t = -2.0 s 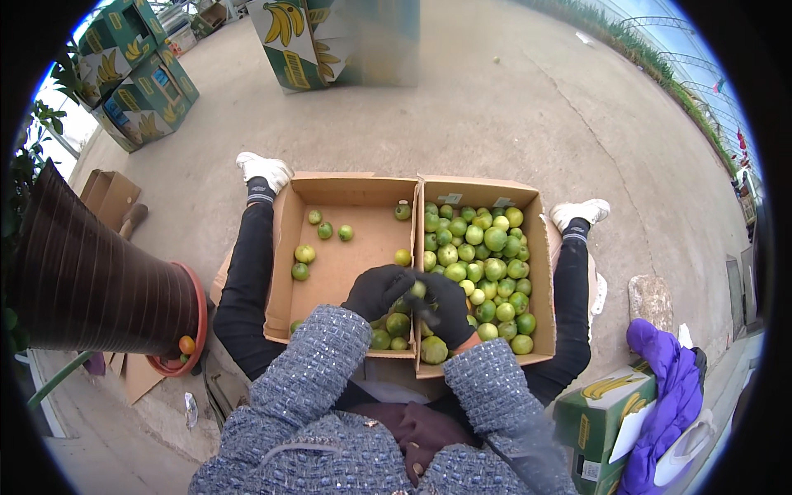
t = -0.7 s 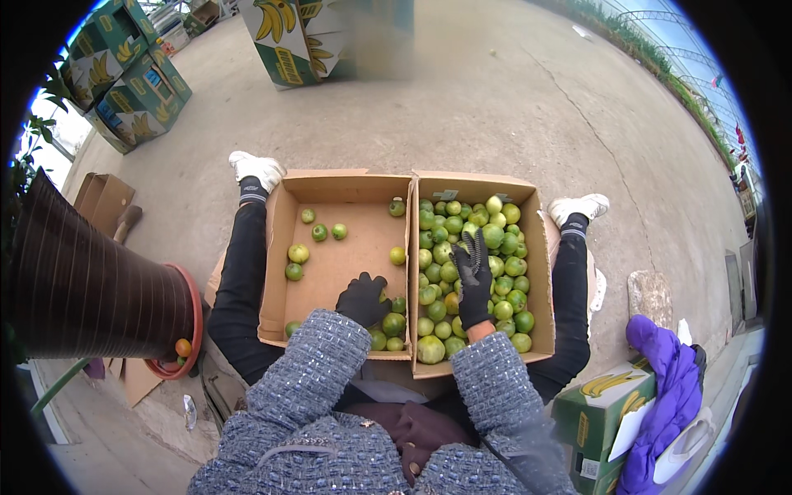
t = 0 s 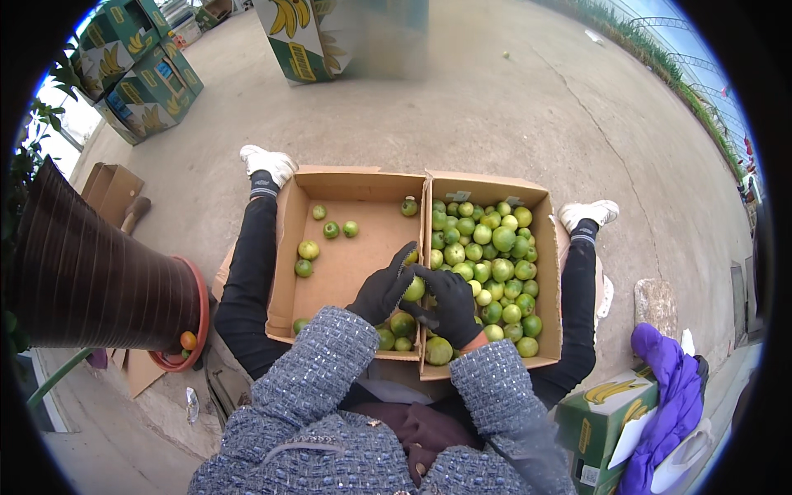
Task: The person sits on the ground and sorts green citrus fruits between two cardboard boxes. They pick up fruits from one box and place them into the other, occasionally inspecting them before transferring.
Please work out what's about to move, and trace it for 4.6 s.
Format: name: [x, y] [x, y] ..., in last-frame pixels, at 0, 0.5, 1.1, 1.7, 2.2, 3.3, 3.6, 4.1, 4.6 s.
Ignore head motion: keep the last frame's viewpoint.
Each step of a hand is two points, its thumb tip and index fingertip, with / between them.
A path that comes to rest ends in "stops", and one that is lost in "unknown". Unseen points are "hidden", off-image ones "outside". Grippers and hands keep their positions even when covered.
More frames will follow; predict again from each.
large light green citrus: [413, 288] [462, 231] [472, 252] stops
dark green citrus with stem: [408, 207] [408, 207] [414, 246] [420, 293] hidden hidden hidden hidden hidden
small pale green citrus: [318, 212] [318, 212] [318, 212] [318, 212] hidden hidden [476, 260] hidden hidden
small dark green citrus: [330, 229] [330, 229] [330, 229] [330, 229] hidden [383, 321] [382, 309] [388, 302] [397, 283]
small green citrus: [350, 228] [350, 228] [350, 228] [350, 228] hidden hidden [394, 301] [408, 309] hidden
left hand: [411, 269]/[412, 247] [409, 238]/[403, 220] [407, 237]/[406, 229] [411, 271]/[415, 259] [358, 220]/[335, 199] [404, 308]/[415, 305] [400, 287]/[411, 298] [378, 261]/[401, 266] [403, 271]/[406, 262]
right hand: [406, 302]/[416, 265] [466, 265]/[459, 254] [440, 273]/[438, 260] [414, 301]/[416, 268] [496, 261]/[501, 249] [401, 321]/[396, 286] [462, 268]/[481, 253] [408, 311]/[411, 279] [450, 277]/[465, 252]

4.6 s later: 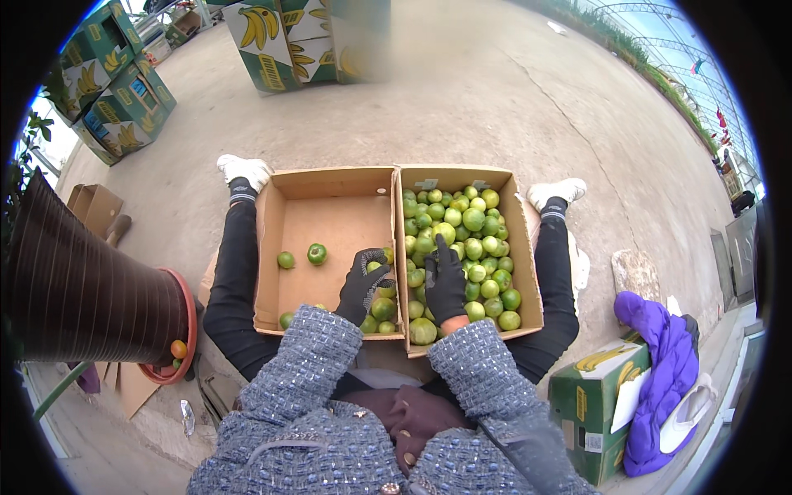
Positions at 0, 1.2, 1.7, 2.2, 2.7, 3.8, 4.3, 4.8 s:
green and yellow citrus: [317, 254] [317, 254] [319, 251] [381, 264] [439, 286] [427, 310] stops
green citrus: [286, 260] [286, 260] [286, 260] [286, 260] [286, 260] [440, 280] hidden hidden
large green citrus: [384, 308] [384, 308] [384, 308] [384, 308] [384, 308] [384, 308] [387, 305] [407, 301]
left hand: [379, 259]/[381, 251] [382, 257]/[384, 261] [328, 262]/[317, 237] [390, 277]/[372, 248] [368, 269]/[358, 244] [397, 271]/[390, 251] [392, 318]/[376, 296] [406, 300]/[399, 290]
right hand: [425, 260]/[436, 235] [397, 283]/[402, 249] [515, 257]/[512, 254] [449, 275]/[461, 245] [426, 289]/[434, 267] [429, 292]/[436, 269] [443, 300]/[446, 289] [404, 321]/[409, 279]

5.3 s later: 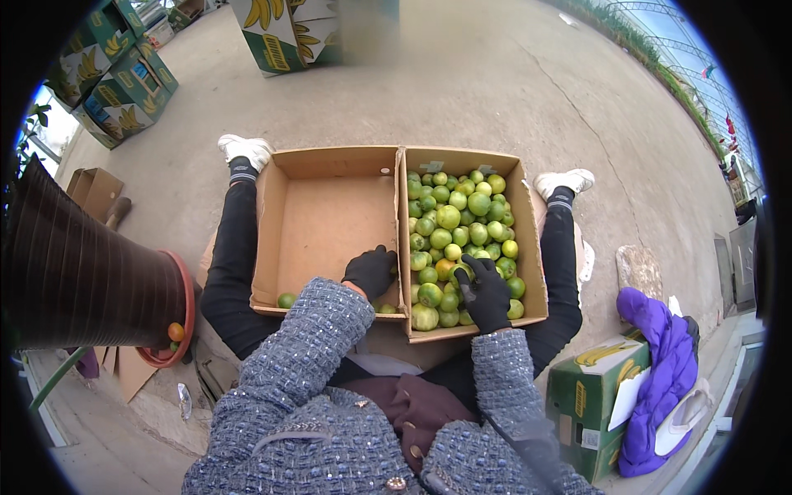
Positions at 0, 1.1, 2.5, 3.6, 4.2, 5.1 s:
green citrus: [365, 307] [365, 307] [389, 265] [468, 275] hidden hidden
light green citrus: hidden hidden [350, 308] [365, 288] [466, 271] hidden
left hand: [392, 276]/[388, 261] [373, 290]/[358, 279] [387, 260]/[382, 245] [374, 296]/[365, 282] [362, 285]/[346, 263] [405, 291]/[402, 256]
right hand: [461, 274]/[467, 257] [443, 271]/[445, 247] [396, 293]/[403, 253] [475, 293]/[485, 270] [461, 280]/[469, 256] [411, 311]/[408, 279]

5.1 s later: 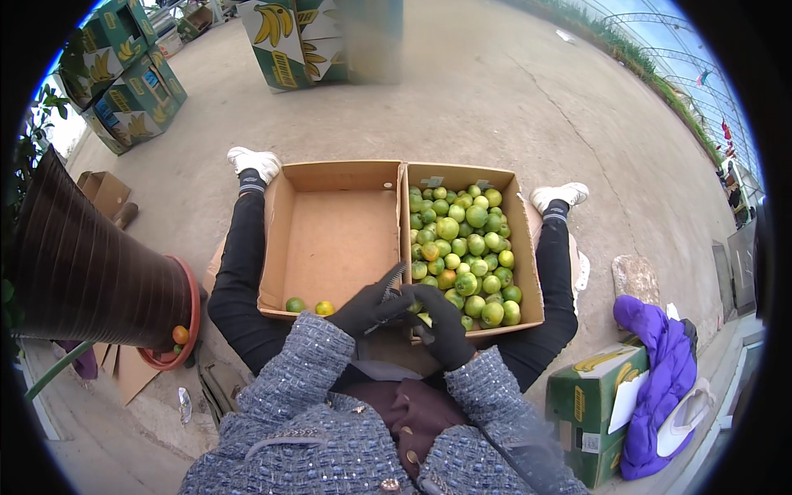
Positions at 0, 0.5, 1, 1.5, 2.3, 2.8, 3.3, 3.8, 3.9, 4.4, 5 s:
large light green citrus: [447, 229] [447, 229] [447, 229] [447, 229] [447, 229] [447, 229] [447, 229] [443, 217] [414, 232] [377, 281] [368, 314]
yellow citrus: [324, 308] [371, 317] [417, 324] hidden hidden hidden hidden hidden hidden hidden hidden
green citrus: [295, 304] [295, 304] [295, 304] [363, 292] [469, 270] hidden hidden hidden hidden hidden hidden
left hand: [407, 296]/[403, 264] [330, 315]/[312, 303] [403, 301]/[401, 295] [316, 309]/[300, 299] [378, 266]/[374, 269] [370, 296]/[356, 291] [369, 296]/[356, 291] [376, 253]/[372, 235] [387, 237]/[383, 215] [379, 269]/[381, 263] [398, 259]/[403, 241]
right hand: [412, 316]/[409, 285] [505, 285]/[514, 268] [403, 319]/[406, 283] [458, 271]/[468, 244] [456, 280]/[472, 253] [509, 287]/[518, 261] [449, 248]/[442, 222] [437, 236]/[448, 206] [415, 249]/[423, 217] [421, 261]/[425, 238] [393, 276]/[393, 244]

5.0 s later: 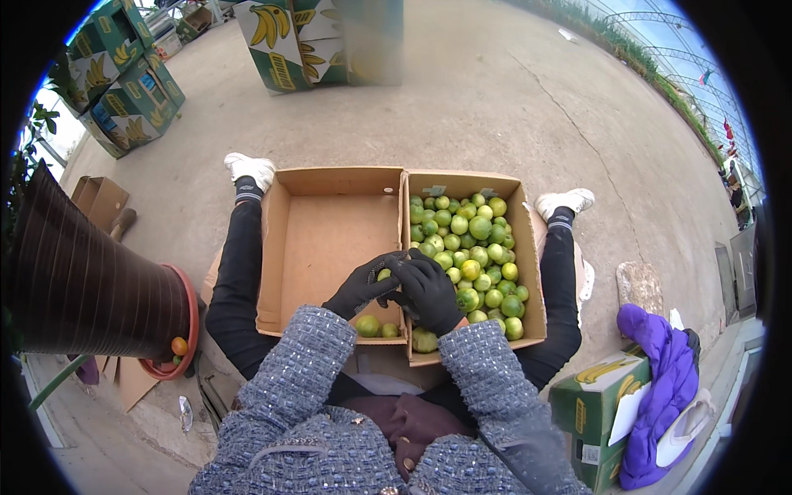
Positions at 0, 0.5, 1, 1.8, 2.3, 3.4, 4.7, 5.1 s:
small green citrus: [385, 275] [389, 296] [391, 315] stops
dark green citrus: hidden hidden hidden [379, 271] [382, 263] [390, 296] stops
pale yellow-green citrus: hidden hidden hidden hidden hidden [337, 253] hidden [297, 283]
orange-tinged green citrus: hidden hidden hidden [470, 269] [470, 269] [469, 267] [324, 253] [304, 228]
large green citrus: hidden hidden hidden [466, 300] hidden hidden hidden [449, 274]
left hand: [398, 274]/[404, 254] [379, 273]/[379, 269] [379, 271]/[377, 265] [390, 271]/[399, 260] [367, 259]/[371, 255] [321, 243]/[339, 251] [305, 246]/[326, 255] [363, 252]/[383, 257]
right hand: [393, 291]/[393, 259] [447, 265]/[453, 248] [435, 264]/[445, 254] [389, 287]/[392, 254] [416, 292]/[414, 271] [456, 271]/[477, 251] [452, 301]/[468, 289] [441, 282]/[457, 259]

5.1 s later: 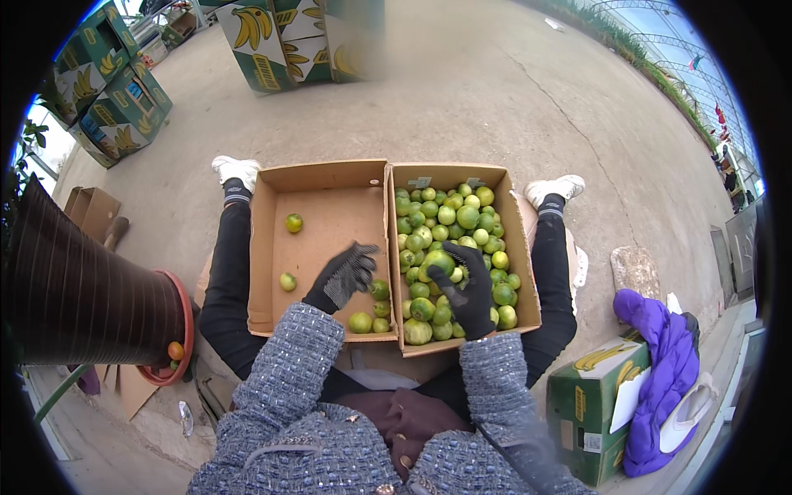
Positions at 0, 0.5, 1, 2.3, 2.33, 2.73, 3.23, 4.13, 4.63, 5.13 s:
large green citrus: [438, 265] [340, 252] [340, 321] stops
green citrus: [422, 309] [424, 303] [425, 297] [332, 256] [333, 258] [360, 299] [360, 299] [360, 299] [360, 299] hidden
green citrus with stem: hidden hidden hidden [415, 244] [401, 249] [338, 248] [309, 235] [309, 235] [309, 235] hidden
round green citrus: [467, 217] [467, 217] [467, 217] [467, 217] [467, 217] [466, 218] [465, 219] [330, 255] [321, 218] [321, 218]
green citrus: hidden hidden hidden hidden hidden hidden hidden hidden [481, 228] [371, 266]
left hand: [352, 248]/[373, 251] [329, 238]/[350, 246] [321, 238]/[347, 245] [354, 244]/[380, 254] [360, 248]/[385, 254] [325, 237]/[349, 248] [332, 240]/[355, 250] [320, 240]/[337, 251] [334, 241]/[357, 250] [371, 263]/[386, 255]
right hand: [430, 274]/[445, 250] [408, 302]/[415, 279] [416, 304]/[426, 282] [422, 257]/[426, 230] [409, 265]/[410, 237] [436, 226]/[454, 196] [463, 232]/[475, 205] [465, 227]/[476, 205] [477, 237]/[489, 216] [383, 279]/[378, 251]

